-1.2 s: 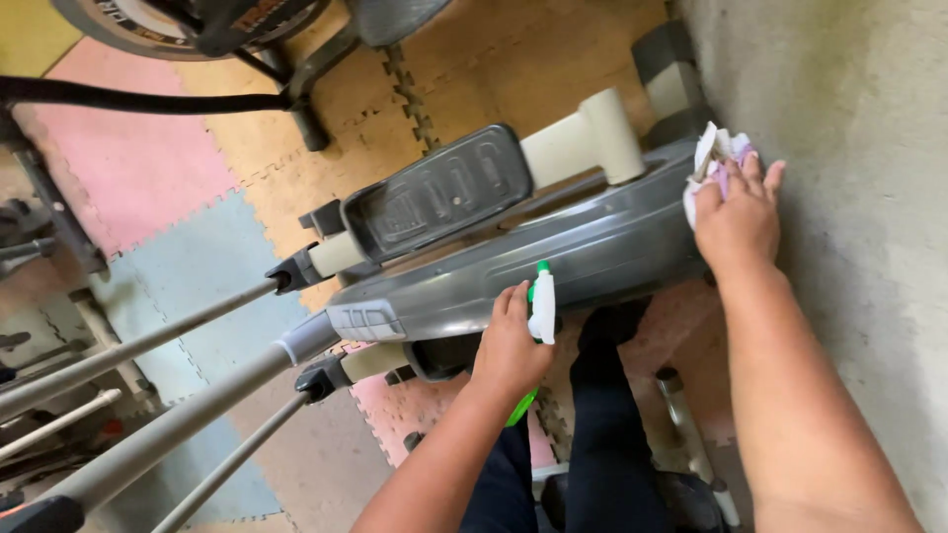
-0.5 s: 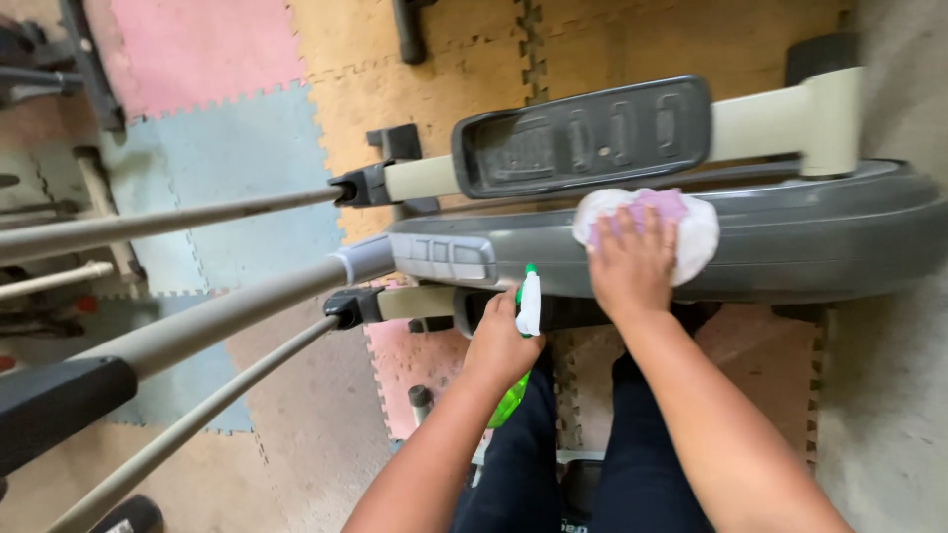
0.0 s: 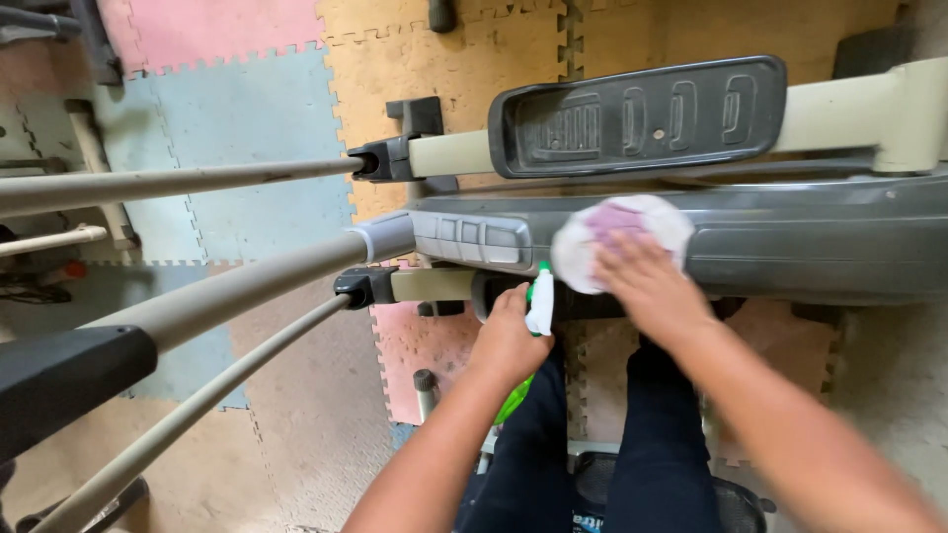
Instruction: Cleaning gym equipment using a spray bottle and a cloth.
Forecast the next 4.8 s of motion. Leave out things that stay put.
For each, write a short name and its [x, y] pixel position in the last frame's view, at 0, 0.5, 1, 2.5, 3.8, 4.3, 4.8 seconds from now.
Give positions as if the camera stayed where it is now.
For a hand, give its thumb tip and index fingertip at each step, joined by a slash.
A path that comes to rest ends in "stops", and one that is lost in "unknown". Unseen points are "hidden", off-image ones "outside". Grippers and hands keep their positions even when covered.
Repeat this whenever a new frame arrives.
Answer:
green spray bottle with white trigger head: [532, 338] [540, 336] [545, 339] [567, 349] [565, 330] [572, 329] [612, 324]
white and purple cleaning cloth: [622, 240] [673, 238] [595, 223] [687, 264] [556, 199] [580, 241] [673, 222]
left hand: [545, 330]/[522, 280] [551, 334]/[529, 286] [557, 334]/[531, 289] [580, 334]/[542, 300] [575, 324]/[535, 294] [584, 326]/[543, 292] [626, 320]/[588, 276]
right hand: [626, 287]/[597, 260] [677, 290]/[641, 262] [582, 268]/[554, 242] [721, 307]/[678, 305] [556, 242]/[533, 223] [603, 277]/[576, 274] [695, 238]/[672, 188]

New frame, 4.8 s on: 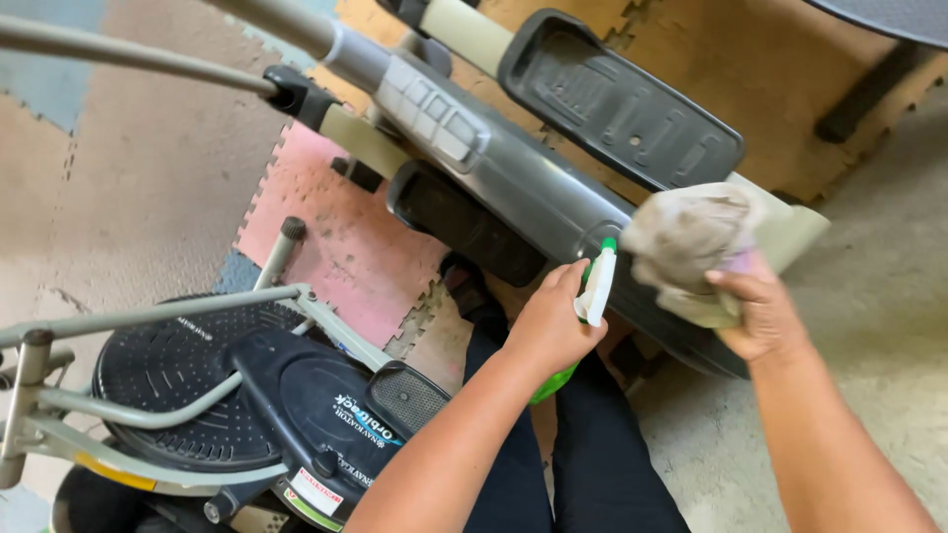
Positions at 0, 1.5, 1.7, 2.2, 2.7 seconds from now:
green spray bottle with white trigger head: [581, 315] [640, 370] [661, 387] [706, 423] [727, 417]
white and purple cleaning cloth: [696, 249] [785, 323] [798, 329] [792, 346] [840, 341]
left hand: [597, 319]/[584, 258] [666, 385]/[659, 315] [691, 406]/[683, 332] [728, 440]/[714, 391] [753, 433]/[735, 381]
right hand: [711, 274]/[712, 217] [771, 349]/[779, 329] [790, 344]/[783, 347] [794, 370]/[777, 364] [819, 337]/[801, 359]

